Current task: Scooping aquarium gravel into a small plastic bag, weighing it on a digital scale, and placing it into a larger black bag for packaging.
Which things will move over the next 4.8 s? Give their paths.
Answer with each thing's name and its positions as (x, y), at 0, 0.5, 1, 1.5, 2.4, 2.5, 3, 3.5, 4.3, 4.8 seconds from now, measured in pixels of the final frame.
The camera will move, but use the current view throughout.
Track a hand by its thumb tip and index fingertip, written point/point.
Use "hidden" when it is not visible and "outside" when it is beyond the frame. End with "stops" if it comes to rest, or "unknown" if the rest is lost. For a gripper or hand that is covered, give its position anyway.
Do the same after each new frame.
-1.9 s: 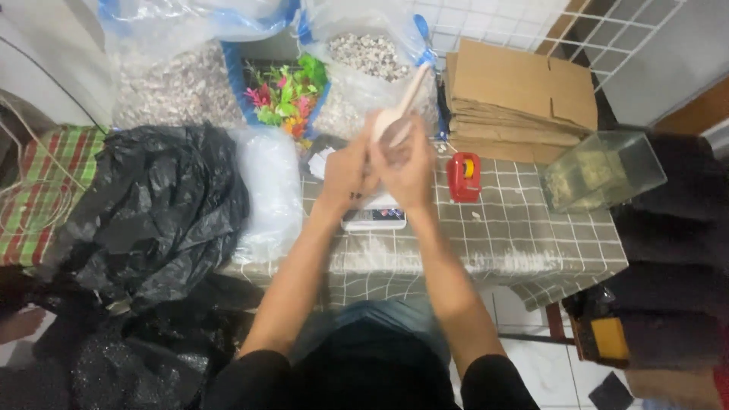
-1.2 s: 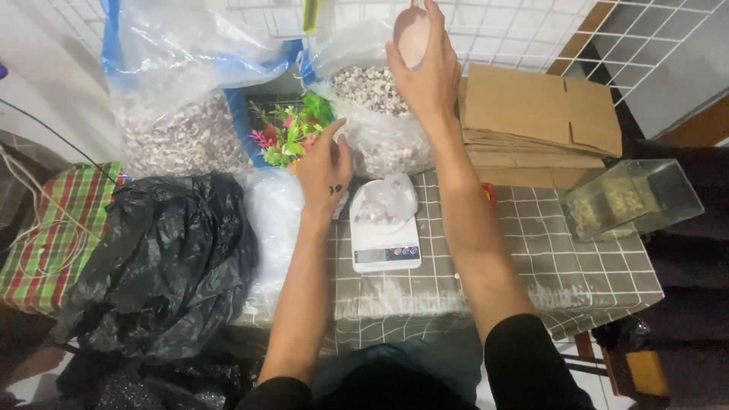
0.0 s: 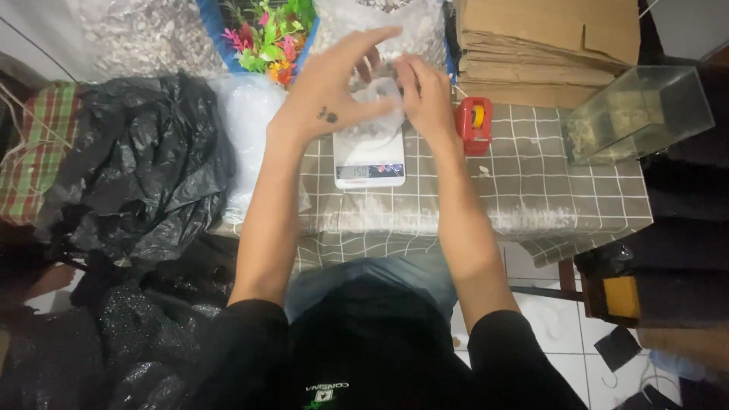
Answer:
small clear bag of gravel: (376, 112) (364, 74) (367, 78) (379, 120) (363, 81) (367, 71) (380, 83) (380, 90) (371, 84) (377, 96)
left hand: (392, 101)/(400, 33) (343, 85)/(358, 33) (351, 68)/(340, 26) (354, 96)/(359, 81) (301, 32)/(304, 15) (308, 46)/(321, 26) (360, 67)/(363, 69) (360, 63)/(368, 77) (344, 53)/(345, 43) (360, 72)/(355, 72)
right hand: (402, 65)/(393, 63) (415, 53)/(397, 37) (379, 75)/(391, 62) (383, 84)/(377, 88) (378, 91)/(367, 86) (387, 82)/(376, 72) (345, 72)/(371, 77) (371, 73)/(373, 92) (370, 66)/(371, 101) (381, 61)/(372, 92)

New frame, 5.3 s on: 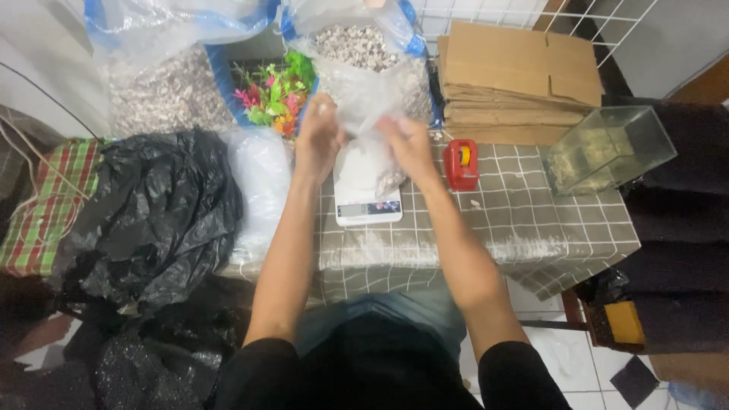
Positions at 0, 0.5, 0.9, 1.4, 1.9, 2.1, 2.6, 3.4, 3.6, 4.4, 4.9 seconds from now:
small clear bag of gravel: (371, 146) (371, 148) (365, 162) (372, 145) (351, 132) (372, 123) (372, 135) (362, 145) (370, 118) (374, 117) (370, 125)
left hand: (333, 111)/(329, 103) (358, 120)/(353, 115) (341, 110)/(346, 129) (335, 104)/(337, 109) (306, 96)/(311, 100) (326, 99)/(329, 96) (334, 112)/(332, 90) (292, 92)/(297, 87) (310, 97)/(326, 95) (316, 98)/(321, 105) (333, 99)/(338, 94)
right hand: (378, 119)/(379, 138) (371, 121)/(376, 117) (364, 119)/(365, 121) (403, 105)/(396, 98) (371, 129)/(368, 126) (399, 113)/(390, 115) (392, 121)/(388, 136) (385, 124)/(380, 140) (407, 107)/(394, 110) (411, 102)/(395, 106) (391, 120)/(387, 100)

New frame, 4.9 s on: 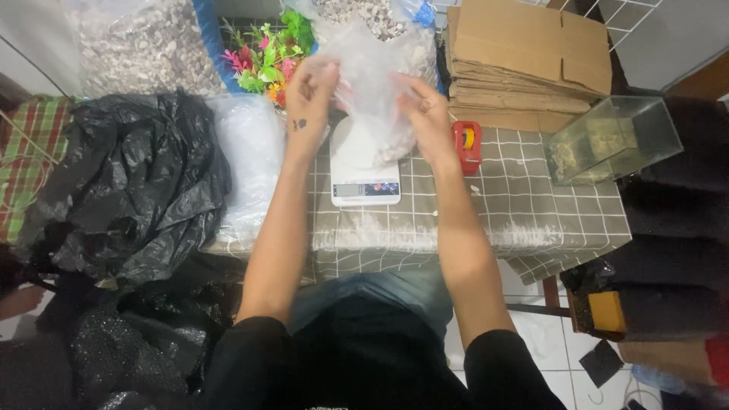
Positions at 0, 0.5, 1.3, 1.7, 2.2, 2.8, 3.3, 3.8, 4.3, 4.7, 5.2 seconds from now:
small clear bag of gravel: (374, 100) (373, 101) (383, 78) (375, 89) (388, 78) (377, 77) (356, 81) (365, 82) (374, 82) (387, 106) (374, 83)
left hand: (336, 69)/(341, 63) (353, 48)/(355, 66) (371, 84)/(376, 88) (355, 84)/(367, 72) (353, 86)/(365, 74) (383, 116)/(383, 92) (347, 82)/(340, 76) (366, 93)/(352, 60) (362, 90)/(372, 78) (358, 106)/(377, 96) (368, 100)/(362, 83)
right hand: (395, 96)/(392, 74) (397, 95)/(380, 104) (398, 82)/(403, 66) (388, 89)/(386, 77) (405, 86)/(404, 79) (400, 90)/(396, 85) (381, 112)/(373, 85) (384, 95)/(393, 64) (383, 97)/(384, 73) (396, 92)/(394, 92) (409, 83)/(392, 73)

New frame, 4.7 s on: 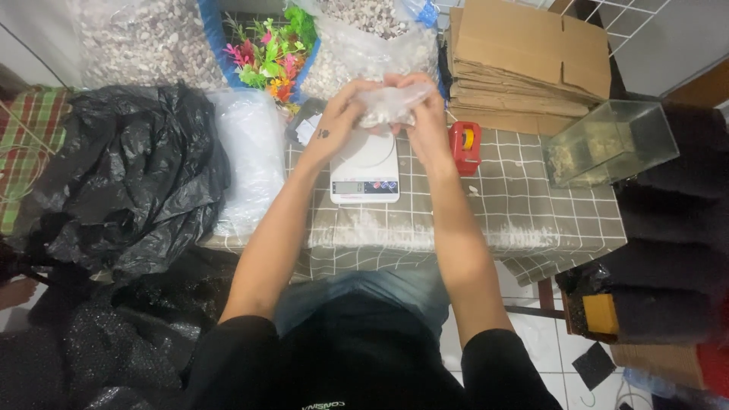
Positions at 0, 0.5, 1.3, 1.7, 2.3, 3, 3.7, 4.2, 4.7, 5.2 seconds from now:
small clear bag of gravel: (390, 105) (377, 81) (374, 132) (372, 135) stops
black plastic bag: (144, 172) (144, 172) (144, 172) (144, 172) (144, 172) (114, 168) (132, 132) (380, 57) (393, 106) (428, 73)
left hand: (361, 103)/(380, 94) (371, 97)/(366, 80) (368, 109)/(356, 113) (386, 104)/(387, 106) (269, 64)/(291, 84) (171, 159)/(182, 159) (96, 199)/(55, 168) (363, 108)/(326, 38) (375, 66)/(380, 66) (391, 98)/(356, 46)
right hand: (399, 91)/(397, 90) (412, 82)/(395, 72) (386, 114)/(379, 114) (358, 121)/(360, 110) (259, 185)/(262, 181) (169, 157)/(145, 146) (165, 89)/(156, 76) (446, 55)/(433, 55) (422, 117)/(420, 62) (451, 83)/(457, 88)

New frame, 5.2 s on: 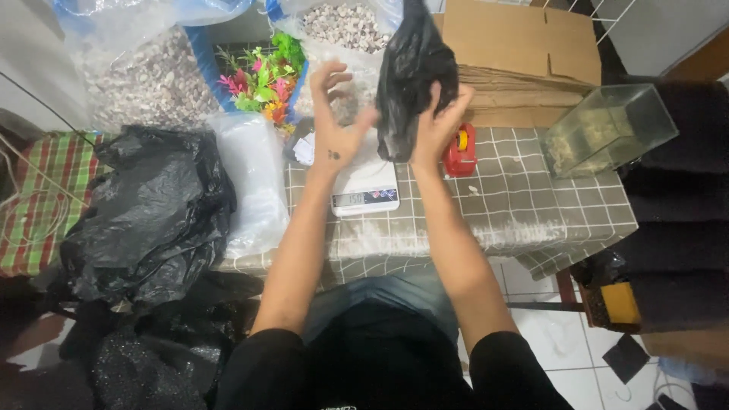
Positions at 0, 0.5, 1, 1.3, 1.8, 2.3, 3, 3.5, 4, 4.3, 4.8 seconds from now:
black plastic bag: (412, 80) (354, 77) (353, 86) (375, 86) (384, 112) (353, 123) (343, 122) (367, 107) (385, 127) (361, 110) (332, 97)
left hand: (377, 108)/(339, 63) (294, 85)/(307, 80) (321, 89)/(318, 70) (327, 94)/(340, 72) (350, 111)/(355, 95) (317, 96)/(330, 94) (311, 100)/(284, 57) (320, 111)/(343, 83) (355, 129)/(363, 120) (314, 96)/(317, 86) (279, 96)/(264, 89)
right hand: (436, 86)/(443, 91) (423, 101)/(425, 93) (379, 99)/(404, 62) (425, 91)/(426, 85) (407, 100)/(414, 79) (381, 101)/(380, 87) (367, 133)/(366, 123) (413, 102)/(404, 99) (411, 107)/(410, 108) (444, 77)/(415, 88) (359, 138)/(372, 137)

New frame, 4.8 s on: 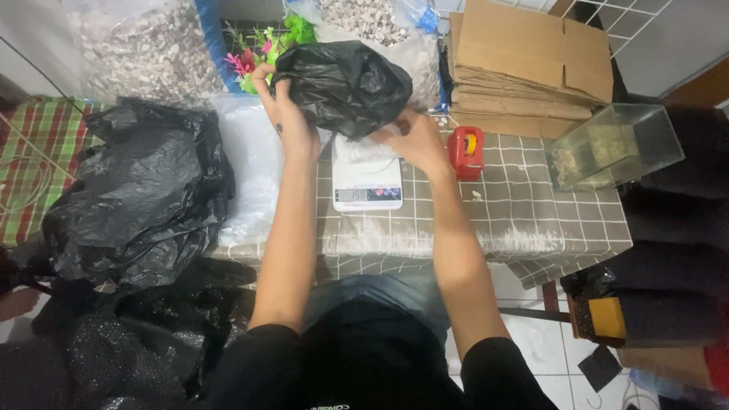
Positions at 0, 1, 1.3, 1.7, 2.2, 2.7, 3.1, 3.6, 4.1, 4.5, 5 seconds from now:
small clear bag of gravel: (371, 148) (467, 84) (543, 89) (475, 103) (383, 154) (382, 147) (365, 156) (382, 151) (379, 149) hidden hidden
black plastic bag: (344, 88) (381, 88) (400, 116) (391, 157) (357, 161) (374, 172) (364, 172) (394, 148) (397, 130) (373, 132) (397, 99)
left hand: (290, 82)/(275, 73) (334, 80)/(319, 68) (368, 97)/(379, 81) (367, 144)/(378, 129) (344, 148)/(346, 134) (351, 151)/(359, 124) (340, 140)/(352, 128) (358, 147)/(367, 140) (348, 143)/(352, 110) (287, 103)/(302, 91) (390, 133)/(308, 35)
right hand: (369, 133)/(382, 133) (457, 76)/(478, 73) (560, 86)/(548, 59) (478, 94)/(483, 75) (373, 144)/(388, 137) (372, 132)/(385, 122) (363, 136)/(368, 125) (442, 122)/(442, 113) (396, 158)/(424, 106) (439, 154)/(430, 89) (460, 87)/(461, 88)

